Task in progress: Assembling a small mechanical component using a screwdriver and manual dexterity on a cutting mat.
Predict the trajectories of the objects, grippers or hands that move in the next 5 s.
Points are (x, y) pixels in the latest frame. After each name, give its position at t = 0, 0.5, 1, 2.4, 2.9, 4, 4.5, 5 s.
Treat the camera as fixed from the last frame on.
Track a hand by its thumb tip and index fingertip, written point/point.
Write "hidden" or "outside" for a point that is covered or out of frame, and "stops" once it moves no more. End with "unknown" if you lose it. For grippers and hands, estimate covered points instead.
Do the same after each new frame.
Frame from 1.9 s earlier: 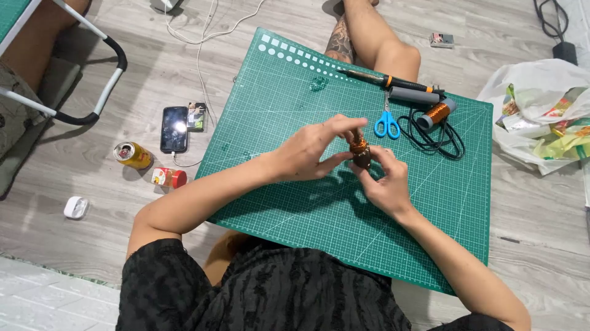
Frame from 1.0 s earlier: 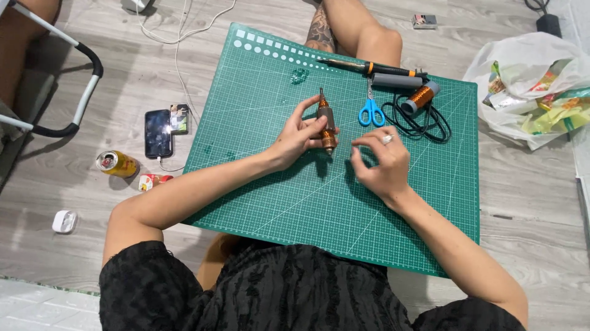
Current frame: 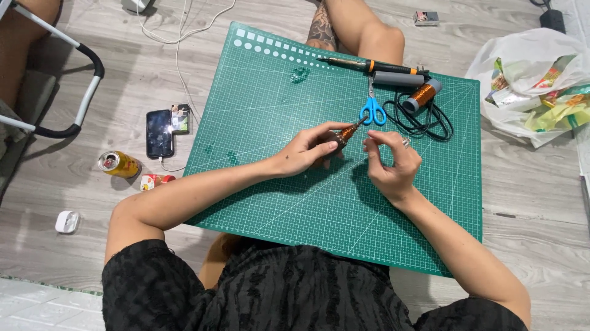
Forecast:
copper-wound motor armature: (332, 143) (326, 142) (311, 123) (326, 157) (324, 151) (325, 152) (328, 176) (330, 168)
left hand: (336, 142)/(351, 126) (336, 143)/(351, 132) (322, 121)/(328, 106) (341, 160)/(350, 143) (341, 154)/(350, 136) (343, 156)/(351, 139) (344, 186)/(356, 169) (344, 175)/(351, 155)
right hand: (370, 138)/(369, 131) (389, 130)/(381, 128) (412, 132)/(407, 124) (359, 151)/(351, 150) (376, 134)/(372, 136) (361, 154)/(354, 161) (360, 151)/(356, 148) (361, 155)/(357, 159)

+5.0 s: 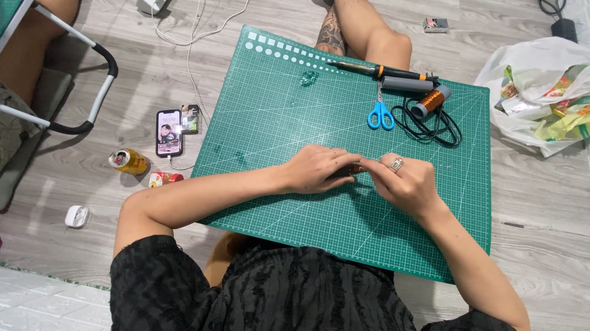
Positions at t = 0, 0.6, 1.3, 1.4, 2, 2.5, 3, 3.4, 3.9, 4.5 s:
copper-wound motor armature: (339, 171) (336, 153) (343, 178) (342, 178) (334, 159) (344, 176) (342, 170) (333, 167) stops
black smartphone: (169, 132) (169, 132) (169, 132) (169, 132) (169, 132) (169, 132) (169, 132) (169, 132) (166, 128) (138, 99)
left hand: (353, 179)/(360, 158) (350, 159)/(353, 141) (353, 190)/(362, 167) (354, 189)/(362, 165) (345, 164)/(344, 145) (357, 183)/(361, 168) (344, 180)/(347, 161) (152, 104)/(143, 78) (182, 142)/(143, 127) (179, 117)/(121, 111)
right hand: (371, 159)/(367, 163) (364, 162)/(363, 165) (366, 166)/(364, 163) (366, 165)/(364, 162) (364, 161)/(359, 158) (369, 163)/(366, 161) (364, 174)/(360, 169) (359, 175)/(356, 171) stops

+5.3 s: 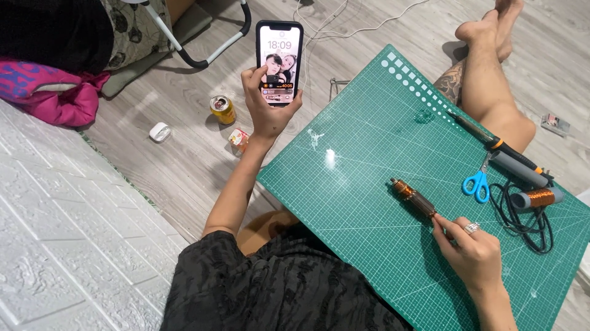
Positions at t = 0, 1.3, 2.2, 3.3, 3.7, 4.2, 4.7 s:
copper-wound motor armature: (418, 201) (424, 202) (436, 204) (440, 207) (434, 219) (435, 214) (435, 200)
black smartphone: (278, 63) (271, 115) (292, 119) stops
left hand: (300, 91)/(266, 66) (279, 113)/(257, 92) (435, 210)/(440, 199) (450, 219)/(462, 206) (441, 232)/(451, 221) (442, 222)/(440, 211) (449, 209)/(452, 199)
right hand: (441, 222)/(440, 216) (444, 214)/(446, 216) (449, 211)/(450, 209) (463, 213)/(457, 209) (465, 218)/(467, 218) (461, 216)/(458, 217) (459, 215)/(455, 214)

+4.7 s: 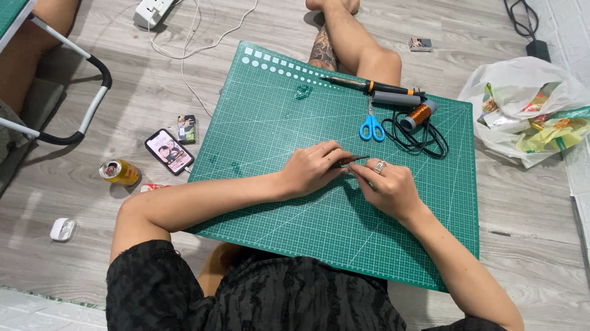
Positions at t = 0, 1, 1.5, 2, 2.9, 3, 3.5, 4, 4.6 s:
copper-wound motor armature: (336, 164) (340, 175) (340, 181) (342, 183) (335, 166) (335, 169) (332, 158) (334, 163) (331, 151)
left hand: (350, 166)/(348, 156) (352, 190)/(359, 176) (348, 198)/(355, 186) (350, 189)/(354, 172) (353, 171)/(350, 159) (353, 176)/(352, 162) (348, 161)/(346, 148) (351, 168)/(350, 158) (349, 157)/(348, 144)
right hand: (358, 168)/(354, 169) (365, 165)/(367, 168) (362, 171)/(363, 175) (361, 171)/(367, 175) (361, 174)/(354, 172) (361, 176)/(355, 171) (362, 169)/(362, 170) (366, 174)/(360, 176) (368, 168)/(364, 172)

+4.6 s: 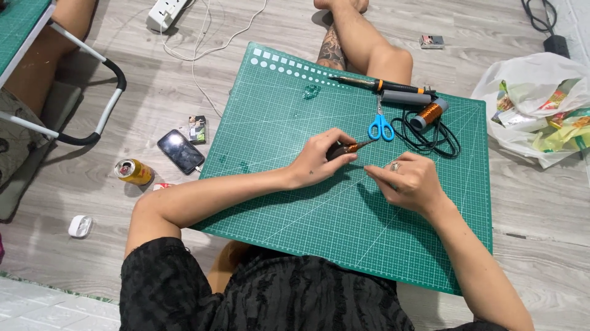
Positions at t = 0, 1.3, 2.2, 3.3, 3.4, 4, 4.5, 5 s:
copper-wound motor armature: (337, 151) (337, 148) (343, 160) (349, 177) (349, 175) (338, 154) (343, 164) (344, 167)
left hand: (356, 156)/(355, 143) (354, 151)/(353, 138) (357, 164)/(356, 156) (358, 188)/(364, 170) (357, 186)/(362, 169) (358, 161)/(360, 145) (360, 173)/(365, 159) (355, 180)/(359, 162)
right hand: (376, 168)/(371, 172) (370, 174)/(367, 165) (372, 159)/(362, 158) (377, 164)/(371, 166) (375, 166)/(369, 167) (369, 166)/(359, 161) (374, 162)/(363, 156) (375, 159)/(368, 159)

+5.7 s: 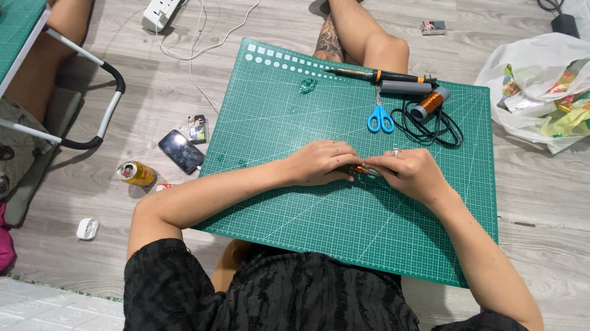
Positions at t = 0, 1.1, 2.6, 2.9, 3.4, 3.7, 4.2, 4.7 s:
copper-wound motor armature: (348, 168) (342, 151) (346, 174) (349, 169) (345, 158) (345, 158) (350, 182) (351, 173)
left hand: (354, 178)/(358, 162) (354, 156)/(356, 141) (356, 185)/(369, 162) (358, 178)/(367, 160) (359, 164)/(363, 151) (355, 165)/(362, 152) (360, 192)/(370, 180) (359, 184)/(358, 167)
right hand: (373, 159)/(368, 161) (370, 156)/(363, 150) (376, 160)/(380, 162) (372, 166)/(379, 169) (370, 163)/(373, 163) (371, 164)/(367, 163) (372, 161)/(377, 159) (368, 165)/(380, 164)

